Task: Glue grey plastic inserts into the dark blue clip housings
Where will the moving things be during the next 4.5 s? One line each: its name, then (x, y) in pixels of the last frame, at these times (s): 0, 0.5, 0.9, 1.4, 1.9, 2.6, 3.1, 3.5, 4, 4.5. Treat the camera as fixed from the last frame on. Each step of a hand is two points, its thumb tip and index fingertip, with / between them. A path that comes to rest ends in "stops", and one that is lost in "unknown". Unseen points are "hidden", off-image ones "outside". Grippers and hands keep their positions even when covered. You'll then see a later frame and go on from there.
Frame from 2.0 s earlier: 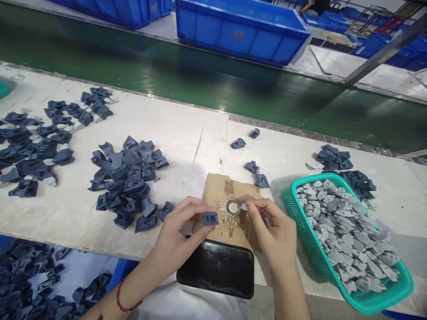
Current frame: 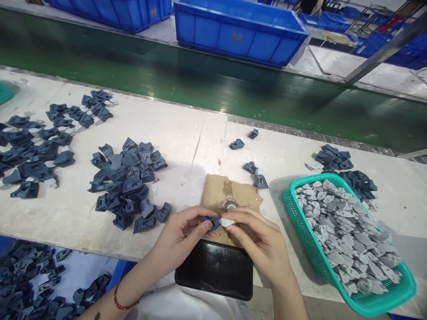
dark blue clip housing: (211, 223) (211, 224) (209, 228) (207, 227) (204, 226) (208, 223) (246, 182) (249, 180) stops
grey plastic insert: (227, 222) (225, 224) (226, 225) (220, 226) (216, 224) (223, 227) (256, 186) stops
dark blue clip housing: (163, 212) (163, 212) (163, 212) (163, 212) (163, 212) (163, 212) (163, 212) (163, 213) (163, 214) (199, 217)
left hand: (215, 222)/(220, 218) (217, 223)/(220, 223) (218, 234)/(219, 225) (216, 227)/(219, 228) (214, 226)/(216, 229) (212, 230)/(219, 213) (206, 224)/(217, 224) (179, 217)/(183, 203) (168, 217)/(172, 205) (200, 219)/(207, 209)
right hand: (229, 224)/(220, 220) (227, 226)/(216, 222) (226, 225)/(220, 222) (221, 221)/(227, 239) (216, 221)/(221, 238) (225, 232)/(218, 225) (254, 189)/(252, 185) (302, 198)/(299, 189) (307, 198)/(306, 188) (314, 189)/(307, 187)

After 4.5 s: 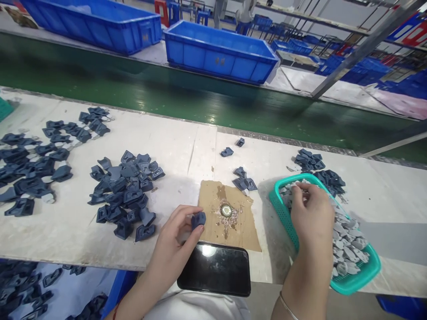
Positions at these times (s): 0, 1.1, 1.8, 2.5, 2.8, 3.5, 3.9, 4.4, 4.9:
dark blue clip housing: (198, 220) (204, 224) (206, 227) (209, 230) (208, 230) (209, 229) (208, 229) (207, 225) (206, 234)
grey plastic insert: hidden (231, 208) (236, 215) (222, 226) (221, 225) (220, 225) (218, 225) (214, 218) (210, 221)
left hand: (199, 222)/(205, 212) (207, 228)/(211, 219) (210, 229)/(214, 221) (213, 233)/(216, 224) (213, 232)/(216, 222) (213, 230)/(216, 223) (213, 229)/(216, 223) (211, 228)/(216, 223) (211, 235)/(205, 250)
right hand: (294, 187)/(290, 187) (233, 208)/(229, 213) (238, 207)/(233, 213) (222, 217)/(218, 224) (222, 219)/(218, 224) (222, 220)/(217, 224) (219, 219)/(215, 225) (218, 227)/(211, 210) (204, 232)/(201, 211)

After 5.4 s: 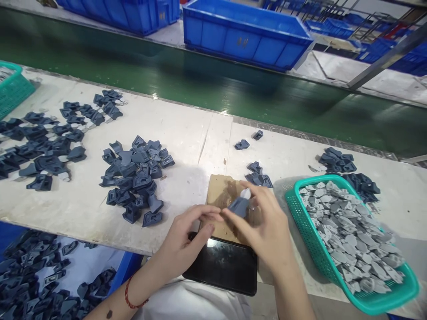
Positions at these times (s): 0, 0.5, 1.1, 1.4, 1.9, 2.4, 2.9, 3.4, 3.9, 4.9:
dark blue clip housing: (238, 207) (270, 178) (268, 179) (266, 177) stops
grey plastic insert: (246, 194) hidden hidden hidden hidden (274, 182) stops
dark blue clip housing: (152, 219) (152, 219) (152, 219) (152, 219) (152, 219) (152, 219) (150, 215) (148, 216) (151, 214) (217, 214)
left hand: (214, 222)/(222, 216) (212, 224)/(222, 224) (212, 222)/(221, 224) (212, 221)/(221, 224) (212, 222)/(221, 226) (187, 218)/(199, 214) (159, 211)/(163, 203) (154, 211)/(165, 200) (156, 210)/(168, 199) (225, 222)/(226, 207)
right hand: (227, 207)/(237, 183) (262, 180)/(266, 168) (263, 184)/(265, 172) (256, 185)/(254, 178) (249, 179)/(267, 162) (282, 189)/(276, 177) (307, 206)/(300, 202) (311, 207)/(303, 206) (324, 201)/(319, 205) (250, 204)/(247, 201)

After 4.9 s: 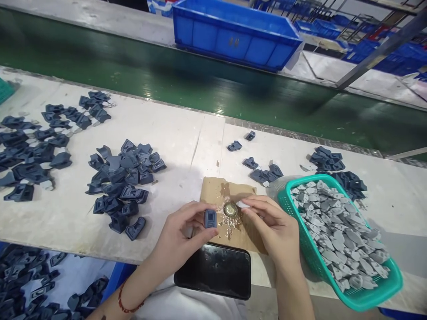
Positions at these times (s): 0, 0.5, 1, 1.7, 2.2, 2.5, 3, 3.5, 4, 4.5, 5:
dark blue clip housing: (210, 219) (207, 219) (202, 212) (201, 214) (205, 218) (206, 217) (204, 221) (204, 223) (203, 223) (205, 225) (208, 223)
grey plastic insert: (243, 204) (239, 207) (236, 210) (243, 206) (248, 205) (242, 213) (224, 217) (216, 221) (213, 221) (219, 219) (219, 220)
left hand: (217, 227)/(219, 212) (215, 226)/(211, 208) (211, 219)/(197, 220) (209, 217)/(208, 209) (211, 219)/(215, 214) (211, 219)/(220, 216) (204, 217)/(212, 226) (203, 216)/(212, 227) (204, 217)/(212, 228) (211, 225)/(216, 218) (211, 226)/(215, 226)
right hand: (243, 208)/(240, 204) (242, 211)/(239, 209) (240, 212)/(235, 212) (245, 209)/(243, 208) (249, 208)/(249, 205) (243, 214)/(244, 212) (225, 218)/(227, 216) (219, 221)/(217, 219) (218, 222)/(214, 222) (221, 220)/(220, 220) (223, 216)/(225, 235)

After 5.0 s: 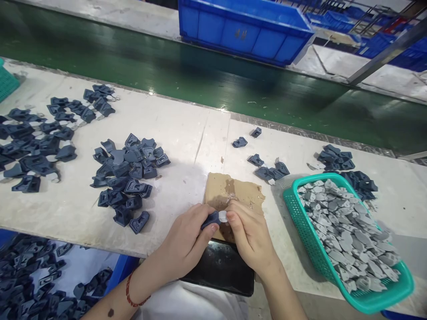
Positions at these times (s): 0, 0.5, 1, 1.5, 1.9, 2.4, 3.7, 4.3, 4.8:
dark blue clip housing: (211, 220) (210, 218) (253, 169) (254, 164) stops
grey plastic insert: (223, 216) (219, 215) (263, 176) (254, 173) stops
dark blue clip housing: (139, 221) (139, 221) (139, 221) (139, 221) (138, 218) (171, 227) (209, 217) stops
grey plastic insert: hidden hidden hidden hidden hidden hidden (242, 204) (243, 204) (225, 216)
teal basket of grey inserts: (347, 238) (347, 238) (347, 238) (347, 238) (347, 238) (345, 240) (343, 247) stops
left hand: (215, 222)/(219, 223) (215, 220)/(217, 227) (209, 218)/(218, 211) (155, 221)/(156, 206) (137, 221)/(141, 211) (168, 224)/(174, 220) (211, 222)/(218, 215) stops
right hand: (228, 212)/(229, 231) (222, 210)/(226, 228) (265, 177)/(260, 194) (317, 205)/(314, 199) (307, 206)/(300, 201) (299, 214)/(292, 212) (246, 202)/(238, 205) (246, 202)/(239, 205) (229, 208)/(223, 215)

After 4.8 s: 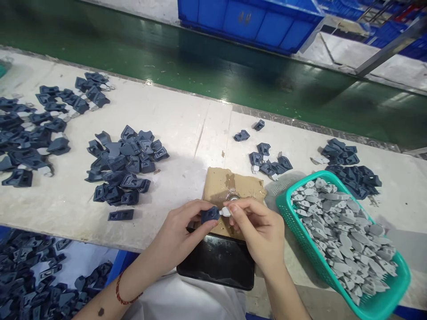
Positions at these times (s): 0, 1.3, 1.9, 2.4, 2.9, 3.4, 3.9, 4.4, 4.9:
dark blue clip housing: (210, 214) (206, 214) (203, 216) (222, 177) (241, 161) stops
grey plastic insert: (225, 212) (217, 212) (216, 213) (236, 177) (246, 170) stops
dark blue clip housing: (121, 215) (121, 215) (121, 215) (121, 215) (121, 215) (121, 215) (122, 215) (188, 223) (204, 205)
grey plastic insert: hidden hidden hidden hidden hidden hidden (263, 219) (253, 210) (242, 200)
left hand: (214, 220)/(217, 212) (210, 219)/(216, 212) (208, 220)/(214, 214) (204, 213)/(204, 187) (199, 210)/(209, 208) (134, 220)/(139, 204) (116, 217)/(121, 210) (194, 223)/(197, 219) (213, 210)/(217, 202)
right hand: (230, 204)/(223, 211) (220, 209)/(212, 213) (219, 208)/(224, 229) (241, 172)/(235, 194) (308, 194)/(302, 192) (302, 198)/(306, 203) (260, 223)/(258, 213) (253, 213)/(249, 204) (245, 206)/(238, 196)

